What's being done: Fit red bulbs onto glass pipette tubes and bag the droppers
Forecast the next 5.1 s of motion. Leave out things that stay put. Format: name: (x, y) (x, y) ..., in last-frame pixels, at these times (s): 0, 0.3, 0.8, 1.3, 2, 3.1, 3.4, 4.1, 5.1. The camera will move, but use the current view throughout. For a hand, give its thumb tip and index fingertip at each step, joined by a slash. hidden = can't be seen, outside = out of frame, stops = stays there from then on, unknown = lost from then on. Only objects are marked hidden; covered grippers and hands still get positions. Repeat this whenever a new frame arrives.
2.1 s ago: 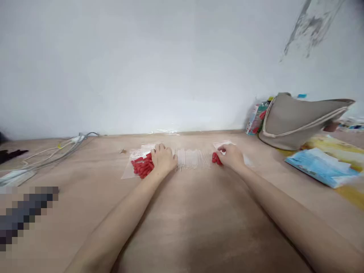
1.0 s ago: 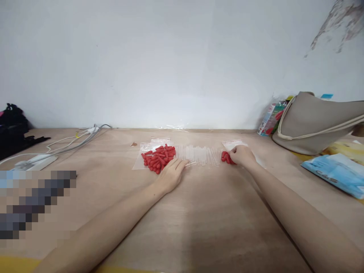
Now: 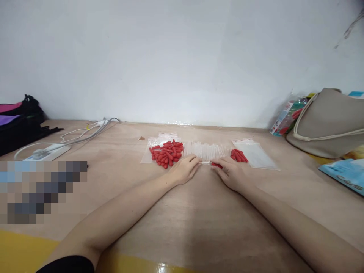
red rubber bulb: (216, 165) (215, 164) (216, 162) (217, 163) (217, 167) (218, 167) (217, 164) (226, 138) (226, 145)
glass pipette tube: (205, 163) (205, 163) (206, 162) (207, 162) (209, 165) (209, 166) (208, 164) (226, 150) (228, 154)
left hand: (201, 165)/(203, 164) (201, 164)/(204, 163) (200, 164)/(203, 163) (199, 164)/(204, 162) (197, 165)/(206, 165) (200, 168)/(203, 165) (201, 167)/(203, 165) (197, 162)/(197, 159) (199, 148)/(192, 149)
right hand: (214, 166)/(210, 162) (212, 166)/(207, 164) (213, 165)/(210, 164) (213, 165)/(210, 165) (212, 170)/(211, 170) (211, 170)/(211, 170) (212, 167)/(209, 167) (221, 140)/(223, 144) (235, 155)/(239, 156)

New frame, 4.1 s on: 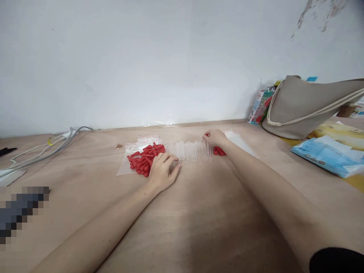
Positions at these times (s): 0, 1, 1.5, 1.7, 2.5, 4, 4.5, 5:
red rubber bulb: (206, 135) (207, 143) stops
red rubber bulb: hidden hidden hidden hidden (196, 167) (196, 169) (196, 172) (197, 157)
glass pipette tube: hidden hidden (178, 146) (179, 142) (185, 168) (186, 171) (186, 173) (186, 165)
left hand: (179, 165)/(179, 161) (181, 149)/(175, 151) (178, 146)/(173, 149) (177, 144)/(176, 145) (178, 171)/(183, 166) (183, 171)/(184, 167) (184, 175)/(186, 172) (185, 173)/(187, 164)
right hand: (203, 137)/(205, 140) (218, 150)/(221, 150) (221, 147)/(222, 147) unknown

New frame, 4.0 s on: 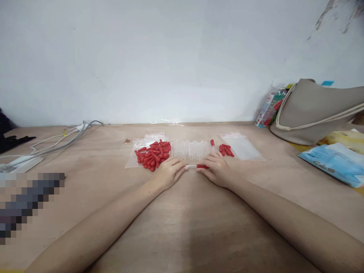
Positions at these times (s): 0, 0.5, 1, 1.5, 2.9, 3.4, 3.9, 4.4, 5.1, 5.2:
red rubber bulb: (201, 166) (201, 169) (203, 154) (214, 139) (209, 143) stops
glass pipette tube: (191, 167) (191, 169) (193, 161) (212, 151) (210, 153) stops
red rubber bulb: hidden hidden hidden hidden (224, 142) (214, 144) (206, 165) (202, 168) stops
glass pipette tube: hidden hidden hidden hidden hidden (192, 163) (195, 173) (191, 169) stops
left hand: (187, 168)/(189, 164) (188, 171)/(190, 169) (190, 170)/(192, 162) (186, 167)/(186, 163) (190, 147)/(185, 147) (184, 166)/(182, 166) (195, 175)/(192, 174) (189, 169)/(188, 171) stops
right hand: (198, 168)/(197, 166) (198, 172)/(197, 172) (196, 158)/(198, 150) (210, 141)/(213, 145) (222, 147)/(222, 150) (218, 144)/(212, 142) (204, 168)/(203, 161) (202, 171)/(196, 167) (200, 173)/(199, 174) (200, 172)/(199, 174)

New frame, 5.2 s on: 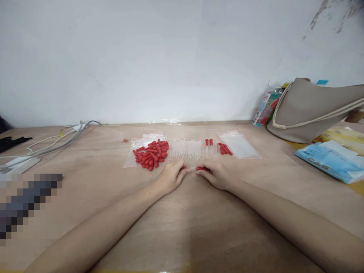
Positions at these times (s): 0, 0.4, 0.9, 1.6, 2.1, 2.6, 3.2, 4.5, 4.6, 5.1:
red rubber bulb: (201, 168) (201, 171) (203, 168) (203, 162) (225, 130) (219, 142) stops
glass pipette tube: (192, 168) (192, 172) (193, 168) (193, 166) (221, 144) (218, 152) stops
red rubber bulb: hidden hidden hidden hidden hidden hidden (219, 134) (203, 162) (202, 164) (199, 167)
left hand: (189, 169)/(187, 171) (191, 173)/(189, 175) (188, 171)/(190, 168) (190, 169)/(192, 167) (189, 170)/(191, 166) (189, 169)/(191, 168) (187, 159)/(183, 156) (183, 168)/(185, 168) (183, 169)/(186, 168) (185, 170)/(187, 170)
right hand: (198, 171)/(197, 173) (198, 175)/(197, 175) (199, 171)/(200, 170) (197, 166)/(195, 160) (218, 131)/(222, 129) (221, 142)/(224, 147) (221, 136)/(220, 138) (204, 165)/(201, 164) (203, 167)/(199, 166) (200, 171)/(195, 168)

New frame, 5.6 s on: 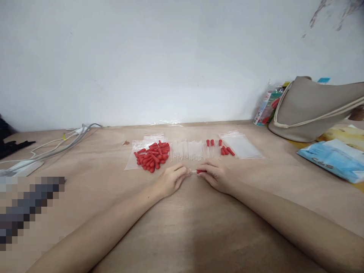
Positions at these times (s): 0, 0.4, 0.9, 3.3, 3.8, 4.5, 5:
red rubber bulb: (201, 171) (201, 172) (202, 171) (217, 141) stops
glass pipette tube: (192, 172) (193, 172) (192, 172) (218, 151) stops
glass pipette tube: hidden hidden hidden hidden (186, 144) (189, 165) (192, 167)
left hand: (188, 174)/(187, 178) (189, 175)/(192, 176) (188, 173)/(188, 171) (185, 157)/(182, 156) (189, 145)/(183, 146) (182, 168)/(183, 168) (183, 170)/(187, 168)

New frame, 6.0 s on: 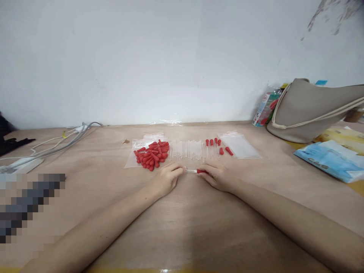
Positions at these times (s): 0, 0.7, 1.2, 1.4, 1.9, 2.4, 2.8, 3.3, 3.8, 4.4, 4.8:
red rubber bulb: (201, 171) (199, 170) (214, 132) (226, 132) (223, 142) stops
glass pipette tube: (191, 171) (190, 170) (210, 150) (225, 147) (222, 151) hidden hidden hidden hidden (223, 152) hidden
red rubber bulb: (221, 151) (221, 151) (221, 151) (221, 151) (221, 151) (221, 151) (221, 151) (221, 151) (221, 151) (226, 148) (201, 159)
left hand: (180, 172)/(188, 173) (183, 172)/(188, 173) (187, 172)/(190, 159) (187, 173)/(191, 165) (187, 173)/(190, 170) (187, 174)/(190, 172) (188, 174)/(190, 172) (188, 172)/(191, 169) (180, 155)/(179, 160) (180, 157)/(179, 160) (182, 162)/(183, 161)
right hand: (201, 173)/(198, 173) (196, 172)/(196, 172) (211, 136)/(210, 133) (222, 134)/(221, 132) (218, 146)/(222, 146) (219, 150)/(220, 153) (214, 149)/(217, 153) (212, 148)/(216, 154) (195, 159)/(198, 162) (230, 152)/(230, 154) (203, 161)/(204, 157)

